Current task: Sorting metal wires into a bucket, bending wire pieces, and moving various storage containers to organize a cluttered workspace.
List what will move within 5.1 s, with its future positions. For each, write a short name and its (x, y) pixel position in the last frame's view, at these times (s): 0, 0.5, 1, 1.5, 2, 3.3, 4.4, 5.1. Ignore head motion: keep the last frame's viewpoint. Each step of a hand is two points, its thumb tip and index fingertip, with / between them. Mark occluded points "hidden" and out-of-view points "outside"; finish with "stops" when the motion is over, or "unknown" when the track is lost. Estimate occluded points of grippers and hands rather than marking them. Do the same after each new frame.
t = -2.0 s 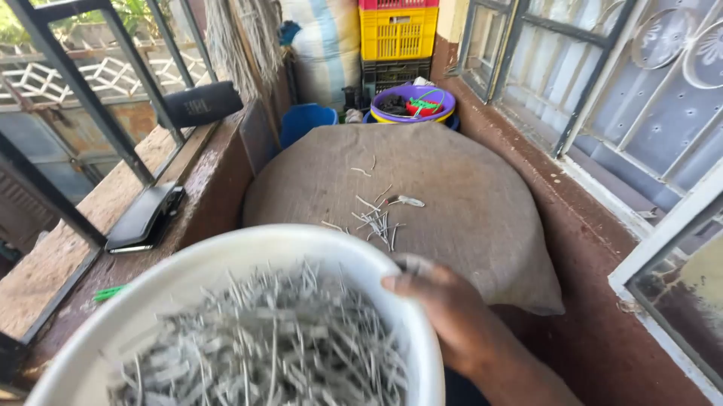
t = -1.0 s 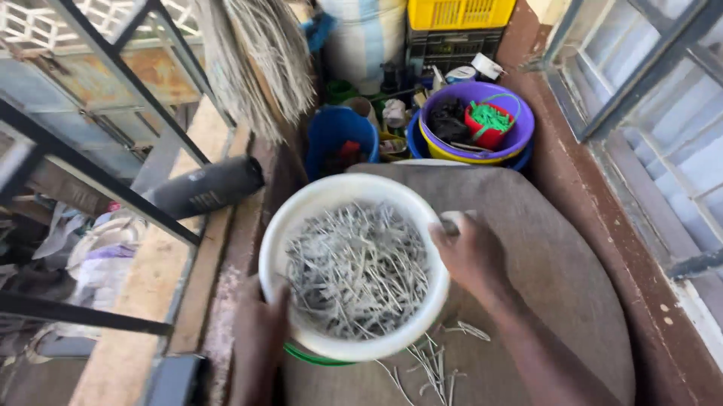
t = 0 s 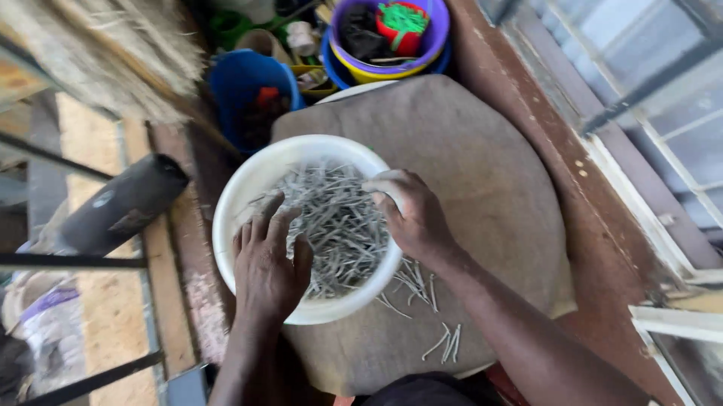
loose pile of short grey wires: (413, 282) (413, 282) (413, 282) (413, 282) (413, 282) (406, 282) (450, 285) (356, 209)
left hand: (301, 240)/(297, 212) (340, 250)/(320, 217) (395, 305)/(403, 277) (388, 270)/(393, 264) (403, 275)/(396, 265) (393, 298)/(397, 291) (396, 310)/(399, 288) (430, 301)/(406, 290)
right hand: (373, 192)/(363, 187) (453, 289)/(450, 290) (381, 220)/(385, 212) (416, 216)/(416, 208) (421, 237)/(415, 228) (403, 296)/(418, 271) (446, 279)/(448, 282) (352, 218)/(345, 197)

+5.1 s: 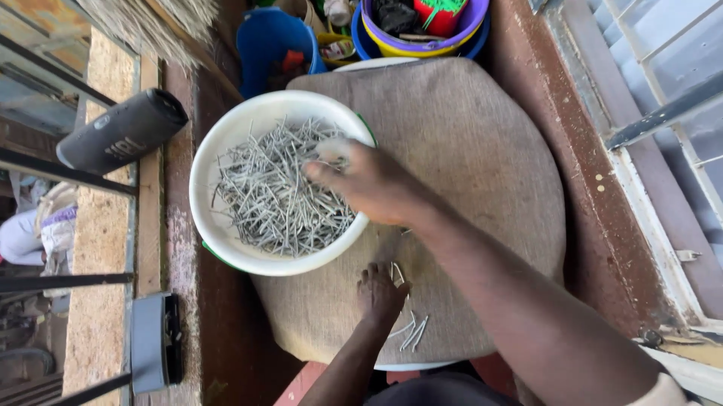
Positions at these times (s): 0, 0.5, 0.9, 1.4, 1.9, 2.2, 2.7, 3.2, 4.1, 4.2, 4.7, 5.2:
folded bundle of grey wire: (426, 228) (426, 228) (426, 228) (426, 228) (426, 228) (426, 228) (426, 228) (431, 232) (501, 346) (512, 340) (492, 326) outside
small bunch of short grey wires: (412, 332) (412, 332) (407, 333) (429, 307) hidden hidden hidden hidden hidden hidden hidden hidden
few bent grey wire pieces: (396, 274) (406, 280) (402, 290) (393, 286) hidden hidden hidden hidden hidden hidden hidden hidden
left hand: (409, 286)/(387, 270) (403, 283)/(399, 277) (382, 297)/(387, 290) (379, 305)/(381, 295) (276, 217)/(283, 208) (278, 236)/(282, 208) (413, 309)/(433, 302) (340, 256)/(343, 257) (378, 166)/(372, 169) (371, 182)/(371, 175) (287, 193)/(284, 197) (418, 339)/(431, 331)
right hand: (308, 167)/(317, 150) (434, 333)/(413, 320) (417, 336)/(414, 326) (432, 320)/(440, 327) (371, 218)/(382, 214) (423, 207)/(428, 206) (435, 316)/(441, 322) (440, 247)/(440, 237) (505, 357)/(502, 342) (514, 352)/(514, 338) (490, 337)/(489, 337) outside

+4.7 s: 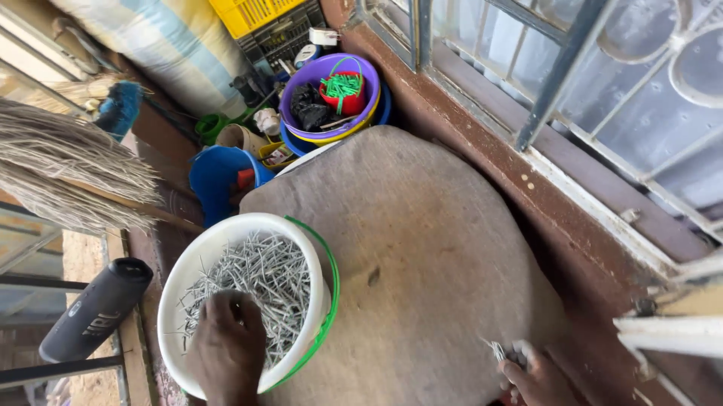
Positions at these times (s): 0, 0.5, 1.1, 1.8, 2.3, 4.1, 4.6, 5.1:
folded bundle of grey wire: (499, 352) outside outside outside outside outside outside outside
short straight grey wire: hidden hidden (475, 405) (424, 380) (422, 383) hidden hidden hidden
left hand: (243, 299)/(242, 303) (397, 396)/(407, 383) outside (416, 388)/(414, 387) (416, 383)/(419, 371) outside unknown
right hand: (502, 364)/(502, 365) outside outside outside outside outside unknown

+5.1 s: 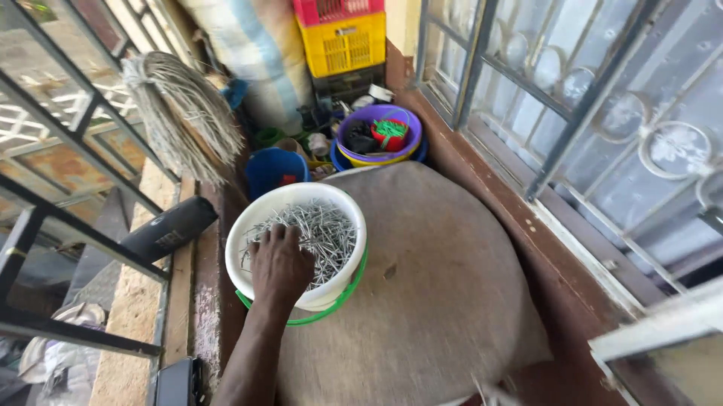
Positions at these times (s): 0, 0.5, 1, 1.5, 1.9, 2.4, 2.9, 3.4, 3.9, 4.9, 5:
folded bundle of grey wire: outside (417, 355) (428, 331) (398, 339) (391, 355) (396, 351) (387, 352) (396, 359) outside (403, 350) (410, 350)
left hand: (308, 252)/(301, 239) (408, 318)/(408, 326) (344, 284)/(342, 290) (368, 313)/(379, 299) (384, 338)/(393, 328) (387, 342)/(390, 339) (378, 341)/(372, 350) (385, 340)/(390, 350) (396, 293)/(400, 283) (399, 343)/(403, 329) (404, 348)/(406, 332)

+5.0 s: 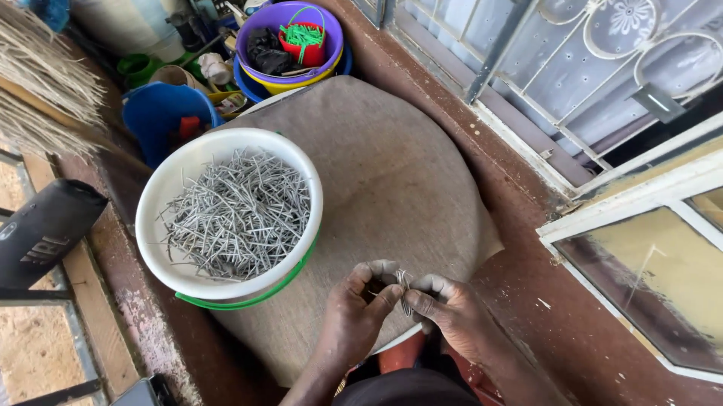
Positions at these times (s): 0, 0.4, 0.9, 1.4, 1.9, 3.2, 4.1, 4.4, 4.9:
folded bundle of grey wire: (404, 291) (405, 296) (400, 312) (406, 304) (418, 335) (417, 289) (388, 299) (394, 297) (423, 266)
left hand: (398, 291)/(396, 274) (403, 299)/(406, 292) (399, 312)/(394, 313) (395, 300)/(401, 307) (409, 338)/(424, 325) (407, 303)/(411, 294) (378, 282)/(374, 288) (389, 282)/(384, 289) (385, 281)/(404, 290)
right hand: (404, 295)/(405, 307) (409, 299)/(407, 306) (424, 295)/(407, 290) (417, 308)/(408, 311) (437, 332)/(441, 344) (435, 287)/(436, 296) (447, 275)/(440, 266) (414, 312)/(417, 318) (457, 271)/(439, 284)

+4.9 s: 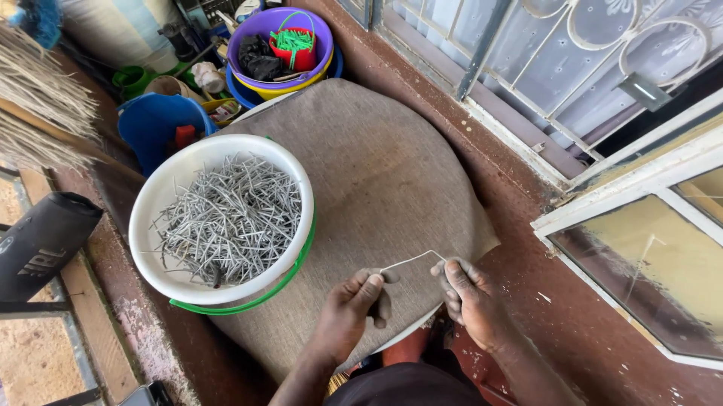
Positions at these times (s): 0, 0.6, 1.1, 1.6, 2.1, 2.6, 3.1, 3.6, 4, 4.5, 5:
folded bundle of grey wire: (416, 258) (422, 277) (420, 270) (413, 296) (431, 264) (456, 244) (422, 256) (443, 235) (398, 251) (420, 277) (397, 283)
left hand: (378, 275)/(397, 283) (394, 307)/(392, 335) (392, 274)/(393, 279) (386, 278)/(388, 287) (411, 280)/(398, 283) (404, 276)/(397, 282) (390, 278)/(389, 286) (338, 275)/(337, 276) (324, 246)/(329, 216) (381, 281)/(380, 281) (351, 276)/(352, 285)
right hand: (450, 263)/(433, 276) (439, 270)/(427, 278) (436, 263)/(420, 287) (416, 289)/(410, 311) (437, 262)/(433, 263) (452, 246)/(452, 233) (429, 261)/(431, 260) (459, 242)/(452, 221) (406, 265)/(400, 238) (420, 254)/(408, 245) (420, 267)/(414, 255)

